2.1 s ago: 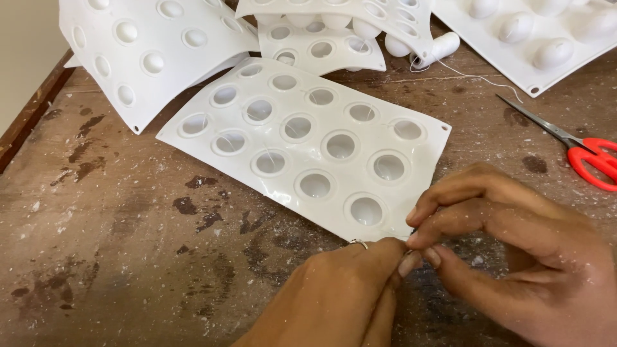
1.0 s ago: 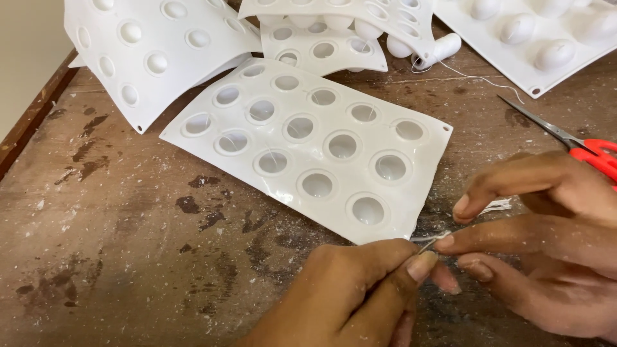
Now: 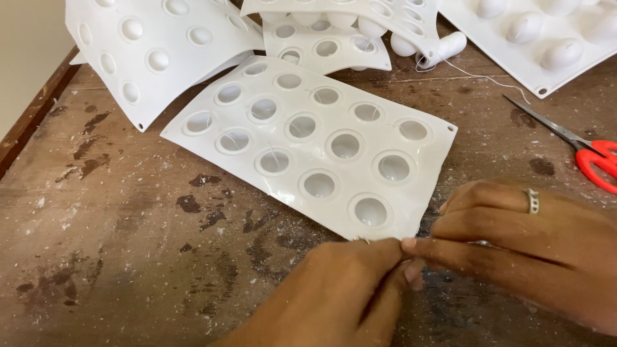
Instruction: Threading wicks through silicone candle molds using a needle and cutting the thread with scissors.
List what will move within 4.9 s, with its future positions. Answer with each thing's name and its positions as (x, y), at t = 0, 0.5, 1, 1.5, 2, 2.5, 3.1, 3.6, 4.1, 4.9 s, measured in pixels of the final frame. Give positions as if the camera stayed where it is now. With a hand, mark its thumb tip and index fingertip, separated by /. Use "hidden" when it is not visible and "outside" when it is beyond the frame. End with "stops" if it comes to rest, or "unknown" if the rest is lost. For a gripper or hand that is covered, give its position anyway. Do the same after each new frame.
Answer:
white silicone sphere mold: (308, 145) (310, 146) (299, 103) (306, 111) (306, 112) (313, 116) (321, 120) (348, 172) (337, 169) (324, 165)
long metal needle: (424, 188) (420, 129) (384, 192) (388, 198) (390, 199) (380, 193) (379, 188) (368, 143) (365, 145) (389, 112)
short white wick: (440, 211) (452, 179) (415, 257) (415, 261) (418, 261) (414, 254) (394, 237) hidden hidden hidden
left hand: (400, 287)/(406, 271) (333, 230)/(356, 147) (293, 95)/(314, 124) (293, 103)/(314, 128) (292, 103)/(315, 124) (303, 112)/(322, 142) (315, 131)/(335, 152) (375, 259)/(390, 158) (318, 233)/(366, 142) (343, 225)/(380, 148)
right hand: (459, 275)/(415, 246) (479, 158)/(474, 149) (429, 236)/(415, 222) (418, 237)/(410, 228) (425, 236)/(421, 227) (413, 231)/(407, 223) (397, 215)/(390, 206) (419, 216)/(423, 180) (484, 215)/(473, 207) (376, 144)/(380, 146)

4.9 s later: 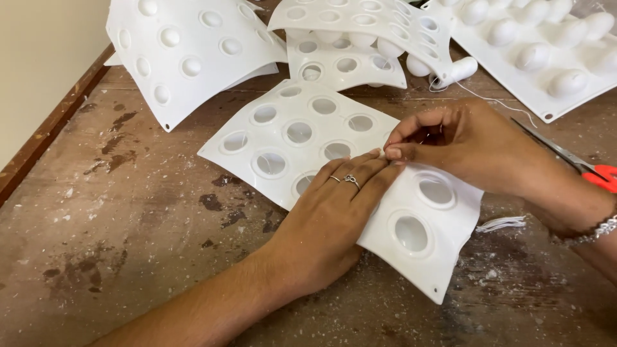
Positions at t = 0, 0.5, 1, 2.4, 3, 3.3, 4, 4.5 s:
white silicone sphere mold: (342, 172) (346, 170) (352, 172) (348, 164) (348, 164) (352, 161) (360, 139) (360, 140)
long metal needle: (407, 128) (427, 106) hidden hidden hidden hidden (512, 174) (512, 174)
left hand: (356, 231)/(398, 159) (349, 234)/(401, 170) (351, 250)/(388, 188) (363, 240)/(369, 220) (372, 238)/(383, 216) (382, 226)/(381, 217) (376, 163)/(388, 153) (370, 148)/(379, 144)
right hand: (391, 156)/(395, 158) (473, 43)/(447, 71) (490, 164)/(492, 167) (403, 171)/(390, 158) (424, 165)/(423, 154) (421, 166)/(430, 153) (415, 161)/(395, 144) (444, 121)/(421, 102)

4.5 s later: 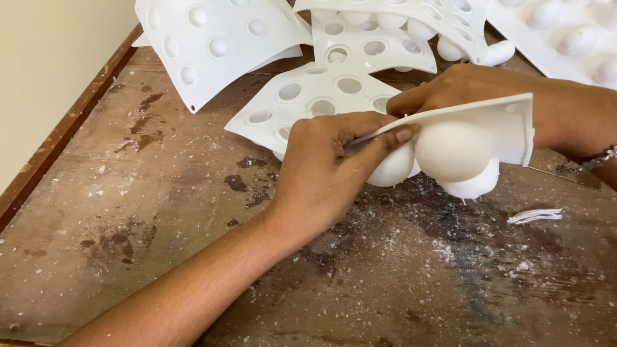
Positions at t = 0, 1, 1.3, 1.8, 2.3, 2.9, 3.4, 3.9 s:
white silicone sphere mold: (381, 130) (375, 122) (378, 118) (371, 113) (382, 131) (372, 151) stops
long metal needle: (553, 174) (553, 174) (553, 174) (553, 174) (527, 160) (472, 214) (441, 239) (419, 222)
bundle of cut white wicks: (535, 215) (535, 215) (535, 215) (535, 215) (535, 215) (535, 215) (535, 215) (552, 247)
left hand: (394, 138)/(403, 134) (386, 137)/(390, 150) (378, 137)/(386, 151) (348, 126)/(366, 117) (382, 166)/(398, 164) (475, 247)/(478, 204) (432, 196)/(443, 222) (428, 199)/(437, 230)
right hand: (471, 111)/(446, 91) (501, 198)/(460, 149) (505, 170)/(472, 132) (582, 109)/(585, 89) (550, 172)/(575, 174) (519, 244)/(515, 230) (545, 207)/(531, 200) (596, 242)/(583, 239)

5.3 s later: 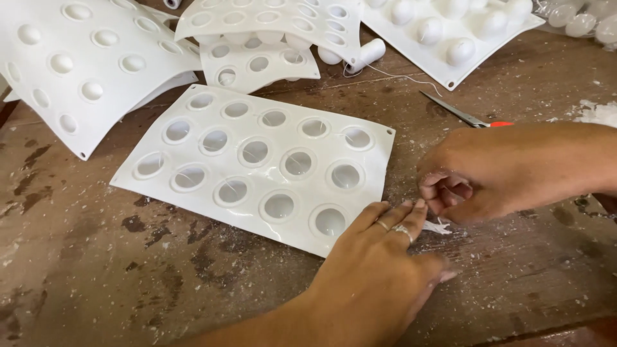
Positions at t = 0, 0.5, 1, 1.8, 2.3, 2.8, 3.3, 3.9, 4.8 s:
long metal needle: hidden (445, 245) (450, 250) (444, 228) (383, 219) (325, 211) (305, 189) (308, 169) (345, 174)
short white wick: hidden (440, 216) (461, 159) (446, 198) (422, 171) (390, 135) hidden hidden (345, 168)
bundle of cut white wicks: (434, 227) (437, 223) (436, 233) (394, 345) (394, 345) (394, 345) (394, 345) (394, 345) hidden
left hand: (431, 279)/(428, 271) (422, 253)/(424, 252) (428, 257)/(433, 255) (463, 237)/(472, 217) (399, 226)/(410, 210) (338, 188)/(360, 182) (306, 170)/(320, 151) (303, 161)/(252, 84) (339, 192)/(350, 180)
right hand: (451, 224)/(452, 220) (465, 213)/(463, 212) (504, 152)/(510, 142) (483, 199)/(466, 183) (418, 182)/(388, 176) (407, 137)/(392, 139) (352, 233)/(342, 218) (375, 190)/(365, 180) (387, 172)/(373, 160)

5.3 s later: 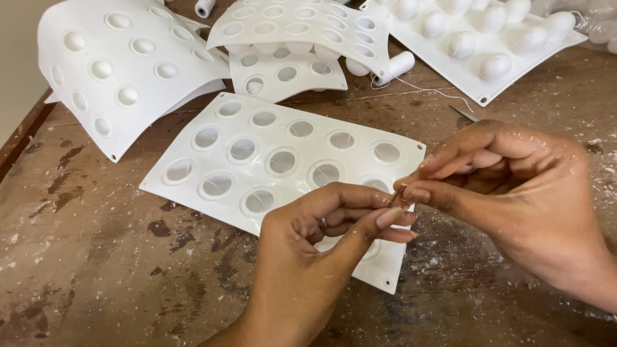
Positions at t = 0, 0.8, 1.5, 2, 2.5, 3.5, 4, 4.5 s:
long metal needle: (395, 196) (398, 201) (404, 206) (409, 211) (391, 203) (361, 192) (385, 189) (376, 189)
short white wick: hidden hidden hidden (413, 207) (397, 205) hidden hidden hidden
left hand: (385, 212)/(394, 203) (387, 218)/(397, 207) (391, 224)/(401, 212) (379, 234)/(390, 224) (363, 228)/(384, 212) (397, 219)/(376, 214) (382, 213)/(366, 210) (380, 213)/(374, 212)
right hand: (432, 183)/(429, 166) (434, 194)/(441, 181) (436, 205)/(452, 192) (429, 211)/(420, 174) (421, 213)/(411, 199) (413, 219)/(442, 141) (412, 215)/(419, 143) (412, 220)/(398, 191)

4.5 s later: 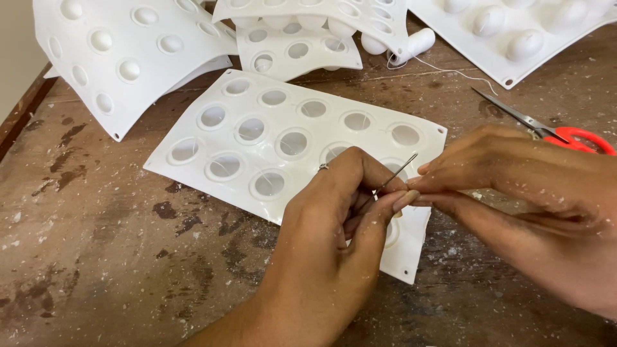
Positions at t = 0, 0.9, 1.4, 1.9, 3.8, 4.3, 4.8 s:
long metal needle: (395, 174) (413, 189) (412, 190) (418, 192) (430, 208) stops
short white wick: hidden (425, 172) (422, 176) (426, 179) (395, 200) (405, 207) (433, 202)
left hand: (398, 200)/(392, 198) (412, 205)/(436, 198) (411, 210)/(432, 194) (414, 213)/(432, 195) (403, 232)/(414, 205) (404, 236)/(423, 208) (416, 236)/(433, 214)
right hand: (432, 208)/(418, 177) (438, 188)/(426, 174) (437, 188)/(425, 179) (438, 193)/(428, 178) unknown

